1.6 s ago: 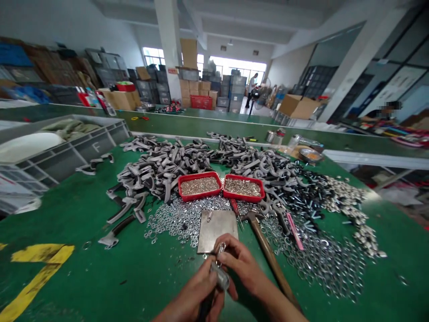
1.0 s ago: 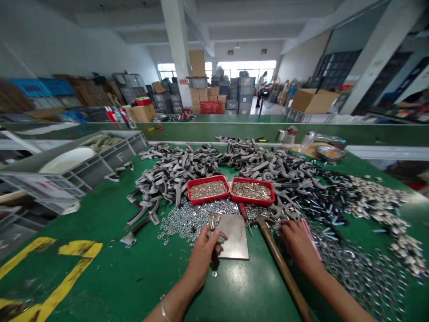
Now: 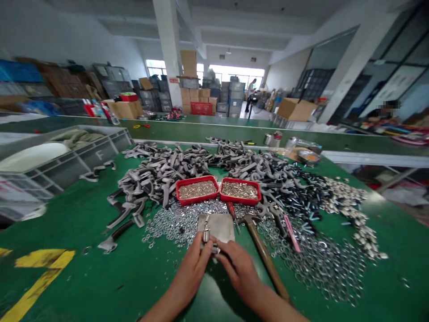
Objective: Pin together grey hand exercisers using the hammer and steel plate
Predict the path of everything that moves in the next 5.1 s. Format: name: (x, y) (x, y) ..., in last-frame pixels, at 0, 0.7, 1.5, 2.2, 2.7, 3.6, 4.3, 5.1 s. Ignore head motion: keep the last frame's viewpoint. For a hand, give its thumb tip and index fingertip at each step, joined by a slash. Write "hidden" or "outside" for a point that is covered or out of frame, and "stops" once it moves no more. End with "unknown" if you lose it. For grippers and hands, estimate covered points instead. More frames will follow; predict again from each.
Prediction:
grey hand exerciser with black grips: (210, 248) (218, 240) (224, 252) (221, 255) (211, 263) (210, 266) (216, 256) (219, 259)
screw with black knob: hidden (323, 234) (254, 248) (232, 255) (217, 264) (216, 270) (221, 259) (223, 263)
left hand: (214, 241)/(216, 238) (227, 228)/(228, 233) (225, 236)/(230, 242) (218, 244)/(222, 247) (210, 252)/(212, 255) (206, 256)/(206, 259) (217, 250)/(219, 250) (219, 253)/(221, 254)
right hand: (220, 261)/(213, 243) (320, 228)/(318, 228) (268, 252)/(264, 244) (231, 264)/(228, 259) (216, 266)/(215, 288) (214, 261)/(206, 293) (222, 254)/(218, 286) (224, 255)/(218, 283)

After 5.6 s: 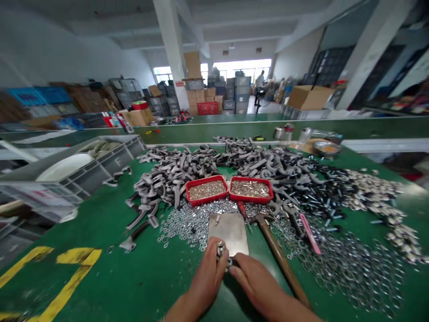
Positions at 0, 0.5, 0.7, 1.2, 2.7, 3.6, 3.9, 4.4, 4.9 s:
grey hand exerciser with black grips: (225, 259) (223, 242) (223, 242) (223, 242) (223, 243) hidden hidden (246, 263) (222, 274)
claw hammer with wooden handle: (279, 255) (279, 255) (279, 255) (279, 255) (257, 246) (278, 247) stops
pink stick-shaped tool: (309, 233) (304, 225) (308, 225) (301, 162) (296, 160) stops
screw with black knob: (232, 262) (231, 243) stops
left hand: (223, 250)/(227, 251) (244, 221)/(242, 218) (246, 192)/(247, 193) (247, 188)/(245, 188) (228, 257)/(222, 217) (307, 233)/(307, 234) (307, 228)/(306, 230) (245, 287)/(241, 244) (216, 269)/(216, 262)
right hand: (229, 268)/(228, 279) (310, 235)/(311, 238) (314, 230)/(315, 234) (312, 161)/(314, 161) (256, 251)/(255, 256) unknown

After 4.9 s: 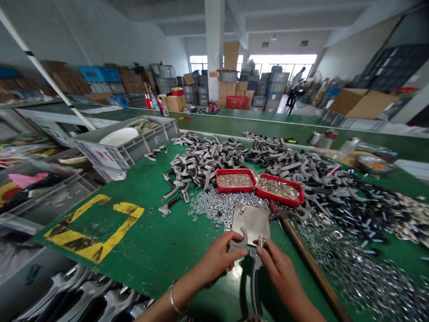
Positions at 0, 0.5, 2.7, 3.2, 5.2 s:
grey hand exerciser with black grips: (250, 258) (250, 261) (249, 229) (249, 229) (251, 232)
claw hammer with wooden handle: (306, 255) (306, 255) (306, 255) (306, 255) (284, 237)
left hand: (249, 251)/(246, 246) (241, 243)/(240, 247) (271, 185)/(270, 189) (270, 183)/(270, 184) (254, 244)/(242, 214)
right hand: (257, 249)/(254, 248) (261, 254)/(261, 262) (280, 182)/(277, 184) (260, 209)/(260, 214) (276, 236)/(267, 221)

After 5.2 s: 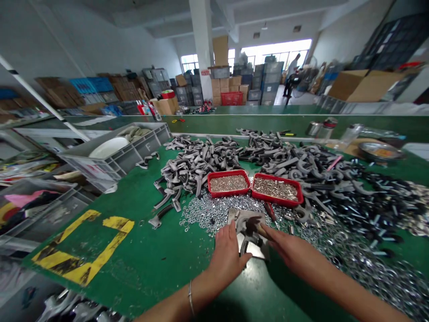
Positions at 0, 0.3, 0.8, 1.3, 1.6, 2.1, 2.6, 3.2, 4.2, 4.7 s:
grey hand exerciser with black grips: (246, 240) (248, 232) (254, 242) (248, 239) stops
claw hammer with wooden handle: (282, 243) (310, 256) (296, 254) stops
red-handled screwdriver: (271, 212) (271, 212) (270, 207) (262, 215) (263, 216) (254, 211) (261, 215) (246, 217) (258, 210) (262, 217)
screw with black knob: (259, 242) (261, 229) hidden hidden hidden hidden hidden hidden hidden hidden
left hand: (248, 253)/(235, 221) (247, 237)/(241, 216) (251, 252)/(245, 230) (246, 245)/(241, 228) (246, 244)/(241, 228) stops
right hand: (271, 246)/(260, 228) (301, 245)/(294, 240) (270, 209)/(273, 208) (256, 215)/(257, 218) (256, 216)/(257, 219) (254, 204)/(252, 213) (255, 215)/(255, 218) (242, 218)/(244, 220) (252, 208)/(249, 212) (255, 218)/(257, 220)

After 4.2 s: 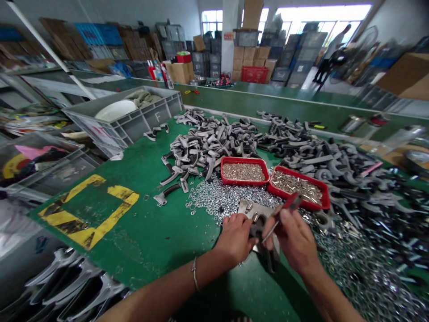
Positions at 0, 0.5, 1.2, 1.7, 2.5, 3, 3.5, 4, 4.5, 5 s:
left hand: (257, 238)/(254, 226) (258, 240)/(254, 223) (258, 241)/(257, 223) (257, 239)/(253, 224) (257, 240)/(253, 224) (257, 240)/(252, 223) (235, 170)/(232, 170) (232, 170)/(233, 171) (254, 223)/(254, 224) (259, 228)/(256, 227)
right hand: (277, 210)/(271, 213) (274, 219)/(274, 220) (282, 206)/(280, 214) (259, 229)/(253, 228) (258, 229)/(255, 229) (264, 228)/(261, 229) (246, 172)/(249, 170) (246, 171)/(248, 167) (279, 227)/(279, 234) (280, 239)/(279, 245)

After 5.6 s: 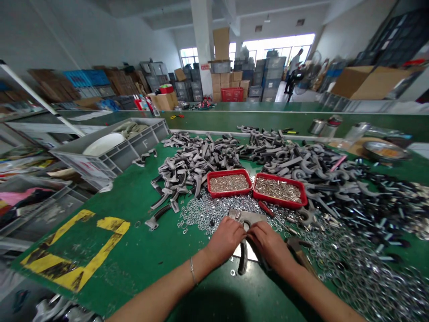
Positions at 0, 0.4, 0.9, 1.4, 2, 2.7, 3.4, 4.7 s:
grey hand exerciser with black grips: (247, 242) (247, 243) (246, 242) (248, 243) (248, 243) (248, 243) (248, 241) (171, 259)
claw hammer with wooden handle: (305, 263) (305, 263) (305, 263) (314, 267) (277, 241) (286, 258) (284, 248) (300, 254)
left hand: (247, 235)/(244, 235) (241, 239)/(245, 233) (224, 196)/(226, 195) (225, 186)/(223, 181) (229, 208)/(231, 208) (242, 217)/(240, 222) (240, 223)/(240, 215) (177, 242)/(181, 236)
right hand: (250, 234)/(248, 237) (249, 234)/(247, 237) (255, 235)/(251, 234) (309, 276)/(310, 273) (271, 247)/(272, 258) (280, 255)/(280, 270) (283, 248)/(285, 265) (287, 242)/(288, 239)

